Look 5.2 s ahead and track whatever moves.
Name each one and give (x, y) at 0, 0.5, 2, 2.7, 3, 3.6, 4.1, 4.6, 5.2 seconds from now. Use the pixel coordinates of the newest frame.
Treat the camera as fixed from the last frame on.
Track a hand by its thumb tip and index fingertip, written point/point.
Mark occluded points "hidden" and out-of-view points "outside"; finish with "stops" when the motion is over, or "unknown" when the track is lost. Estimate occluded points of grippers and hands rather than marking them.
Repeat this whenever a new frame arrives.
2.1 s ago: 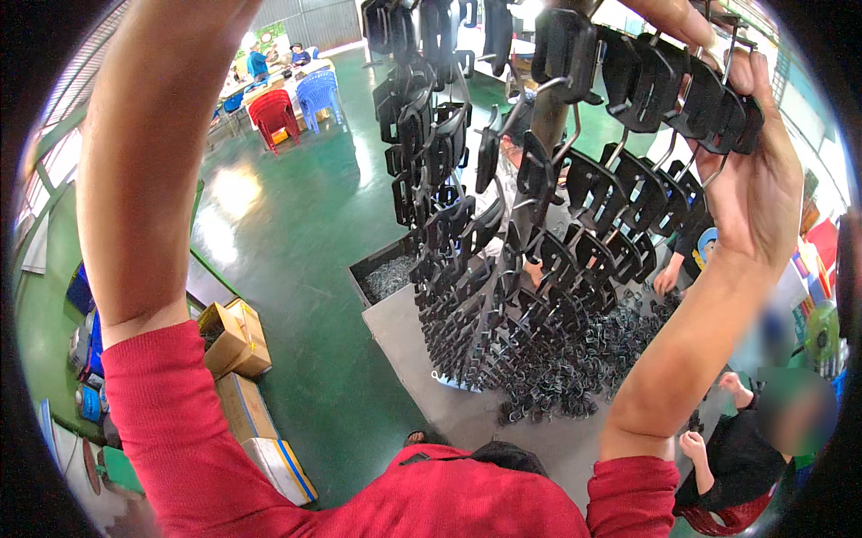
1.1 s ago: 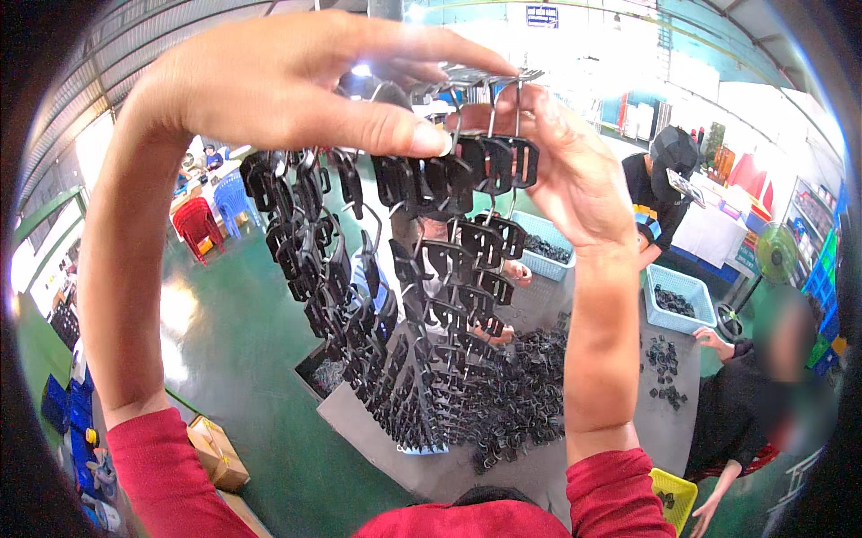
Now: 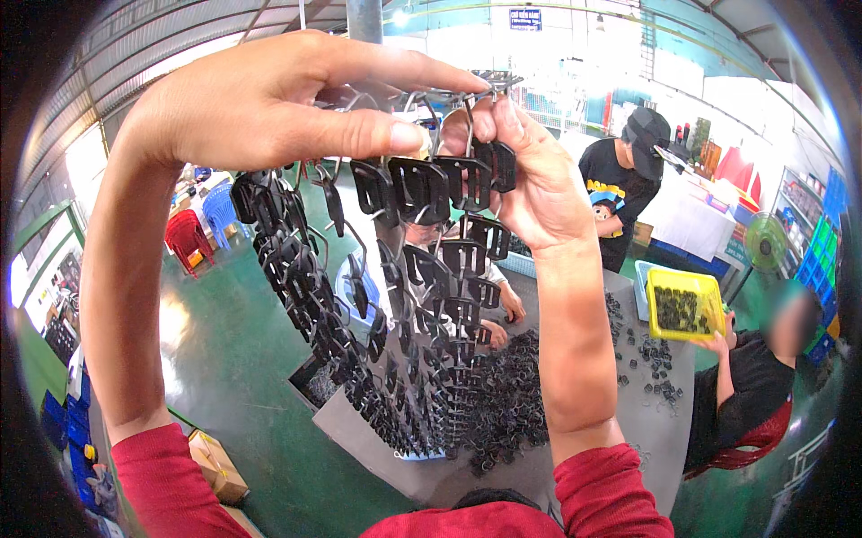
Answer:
metal rack pole with spoked discs: (397, 282) (388, 285) (416, 277) (405, 271) (404, 278) (396, 282) (405, 278) (384, 277) (386, 268)
chain of black buckles: (488, 289) (515, 302) hidden hidden hidden hidden hidden hidden hidden
chain of black buckles: hidden hidden (499, 278) (534, 273) hidden hidden hidden hidden hidden
chain of black buckles: hidden hidden hidden hidden (484, 278) (504, 265) hidden hidden hidden
chain of black buckles: hidden hidden hidden hidden hidden hidden (478, 290) (506, 275) hidden
left hand: (404, 153)/(454, 85) (493, 146)/(457, 75) (449, 133)/(475, 77) (445, 116)/(471, 73) (414, 168)/(452, 77) (403, 128)/(427, 84) (394, 190)/(445, 70) (406, 131)/(422, 85) (373, 161)/(412, 84)
right hand: (515, 94)/(475, 120) (545, 127)/(551, 125) (535, 97)/(486, 118) (560, 126)/(555, 128) (528, 128)/(494, 126) (513, 103)/(514, 126) (490, 106)/(451, 122) (521, 101)/(519, 123) (475, 93)/(430, 115)

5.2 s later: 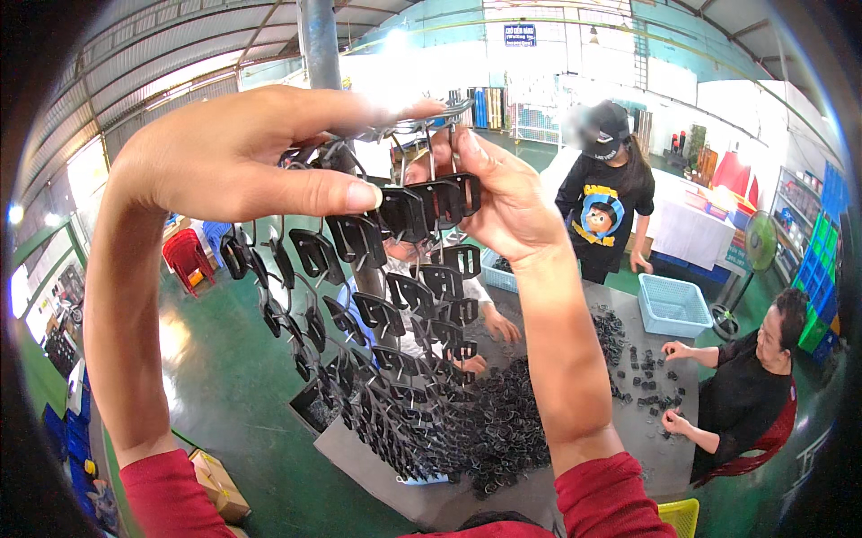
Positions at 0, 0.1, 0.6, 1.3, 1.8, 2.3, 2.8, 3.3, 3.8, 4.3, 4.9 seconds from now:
metal rack pole with spoked discs: (380, 316) (379, 317) (374, 317) (383, 332) (377, 320) (373, 336) (382, 337) (385, 317) (405, 321) (383, 317) (380, 310)
chain of black buckles: (466, 312) (468, 314) (536, 299) hidden hidden hidden hidden hidden hidden hidden hidden
chain of black buckles: hidden hidden (460, 320) (483, 314) hidden hidden hidden hidden hidden hidden hidden
chain of black buckles: hidden hidden hidden hidden (457, 307) (476, 310) hidden hidden hidden hidden hidden
chain of black buckles: hidden hidden hidden hidden hidden hidden (468, 329) (491, 324) (517, 331) (520, 316) hidden
left hand: (361, 208)/(402, 118) (358, 194)/(390, 127) (394, 183)/(420, 117) (383, 194)/(431, 118) (379, 199)/(406, 106) (355, 172)/(381, 118) (384, 219)/(423, 111) (405, 185)/(457, 115) (422, 191)/(468, 117) (528, 248)/(506, 109) (299, 178)/(419, 120)
right hand: (468, 128)/(421, 152) (471, 123)/(436, 160) (541, 167)/(541, 173) (478, 134)/(465, 166) (484, 136)/(458, 143) (470, 146)/(469, 149) (473, 140)/(434, 158) (504, 129)/(481, 157) (546, 125)/(519, 156) (536, 146)/(542, 145) (502, 138)/(473, 181)

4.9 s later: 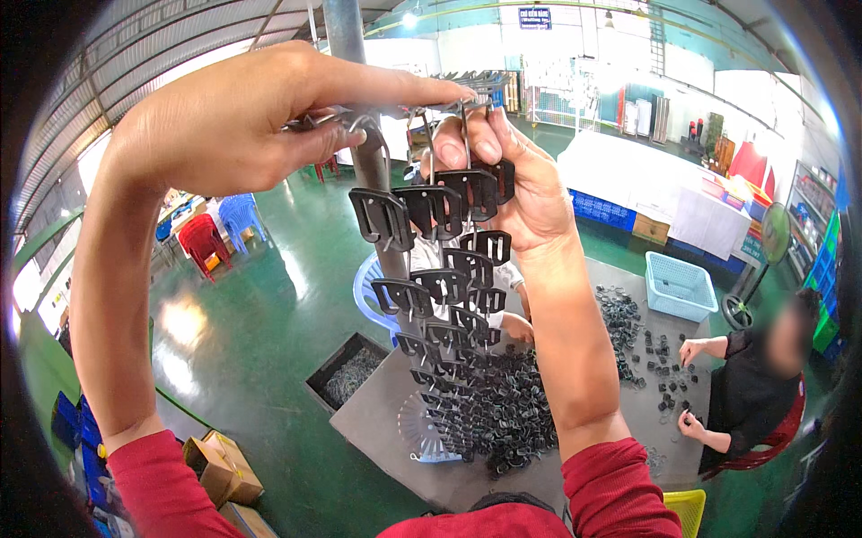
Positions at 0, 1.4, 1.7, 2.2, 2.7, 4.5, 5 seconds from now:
metal rack pole with spoked discs: (395, 276) (391, 279) (391, 284) (397, 275) (393, 279) hidden (397, 306)
chain of black buckles: hidden (484, 316) (495, 314) (536, 306) hidden hidden hidden
chain of black buckles: hidden hidden (469, 326) (469, 326) (486, 311) hidden hidden
chain of black buckles: hidden (460, 330) (460, 330) (460, 330) (460, 330) (567, 298) hidden
left hand: (316, 150)/(431, 94) (302, 160)/(429, 96) (302, 151)/(415, 104) (353, 130)/(459, 96) (337, 154)/(437, 102) unknown
right hand: (512, 110)/(485, 150) (492, 104)/(467, 149) (502, 121)/(487, 148) (563, 134)/(561, 133) (489, 102)/(471, 159) (590, 157)/(595, 174) (319, 208)/(338, 219)

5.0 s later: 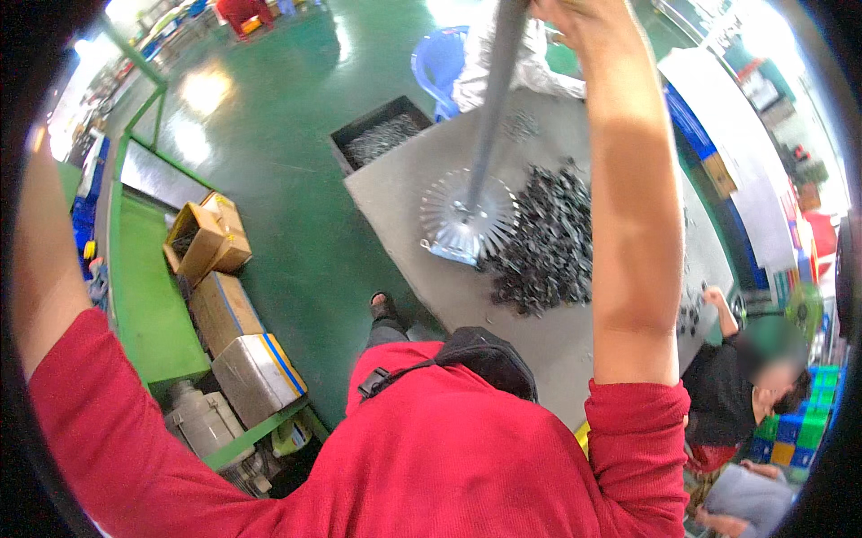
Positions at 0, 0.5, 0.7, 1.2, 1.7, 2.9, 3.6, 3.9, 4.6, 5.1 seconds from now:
metal rack pole with spoked discs: (501, 61) outside (214, 3) (222, 96) (192, 114) (181, 143) stops

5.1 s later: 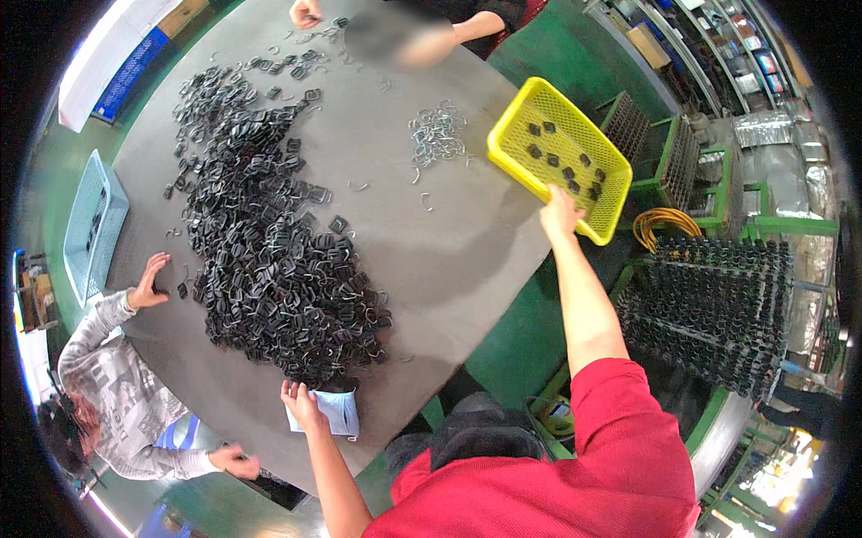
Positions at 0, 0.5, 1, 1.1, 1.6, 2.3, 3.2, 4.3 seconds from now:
yellow plastic basket: (560, 159) (538, 156) (538, 156) (538, 156) (538, 156) (538, 156) (538, 155) (596, 176)
light blue cloth pad: (327, 412) (327, 412) (327, 412) (327, 412) (327, 412) (331, 407) (305, 416) (305, 416)
pile of black buckles: (269, 235) (269, 235) (289, 259) (282, 249) (252, 193) (239, 181) stops
left hand: (300, 384)/(284, 379) (308, 380)/(278, 371) (326, 357)/(285, 352) (325, 341)/(286, 340) (250, 217)/(241, 223) (320, 400)/(299, 389) (434, 263)/(447, 234) (486, 128)/(490, 107)
right hand: (547, 207)/(547, 185) (489, 234)/(486, 202) (352, 336)/(387, 300) (334, 319)/(370, 288) (252, 177)/(258, 178) (394, 371)/(371, 370) (534, 213)/(536, 184) (596, 237)/(596, 225)

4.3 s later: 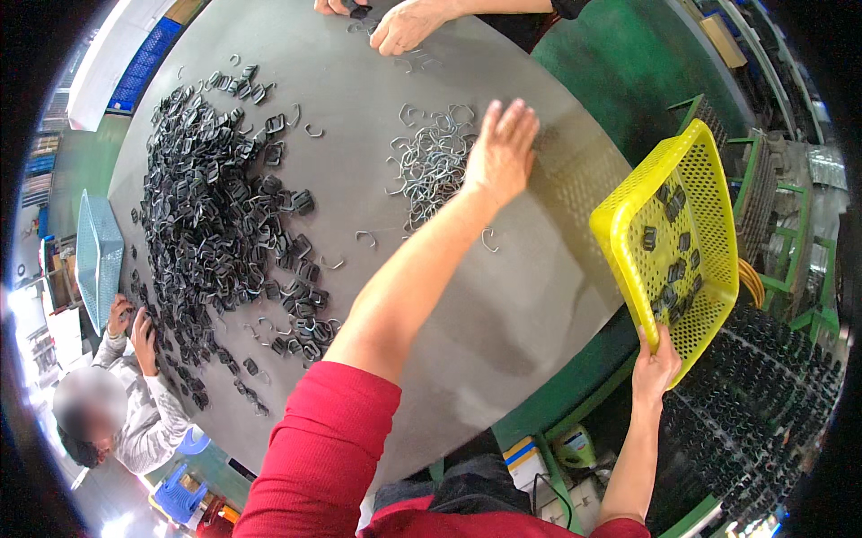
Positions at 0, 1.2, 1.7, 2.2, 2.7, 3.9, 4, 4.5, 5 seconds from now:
yellow plastic basket: (669, 249) (573, 209) stops
light blue cloth pad: (287, 478) (287, 478) (287, 478) (287, 478) (287, 478) (287, 478) (287, 478) (296, 487) (305, 515)
pile of metal hooks: (434, 164) (406, 305) (407, 297) (396, 315) (390, 347) (322, 423) stops
left hand: (526, 153)/(535, 120) (420, 196)/(420, 159) (360, 360)/(326, 339) (311, 286)/(282, 262) (287, 344)/(258, 327) (285, 470)/(269, 464) (283, 466)/(268, 459) (282, 455)/(283, 452) (297, 486)/(302, 484)
right hand: (646, 337)/(651, 323) (482, 325)/(479, 299) (444, 245)/(447, 210) (368, 262)/(353, 234) (417, 282)/(403, 252) (362, 238)/(357, 205) (339, 285)/(327, 257) (424, 231)/(433, 194) (291, 387)/(273, 363)

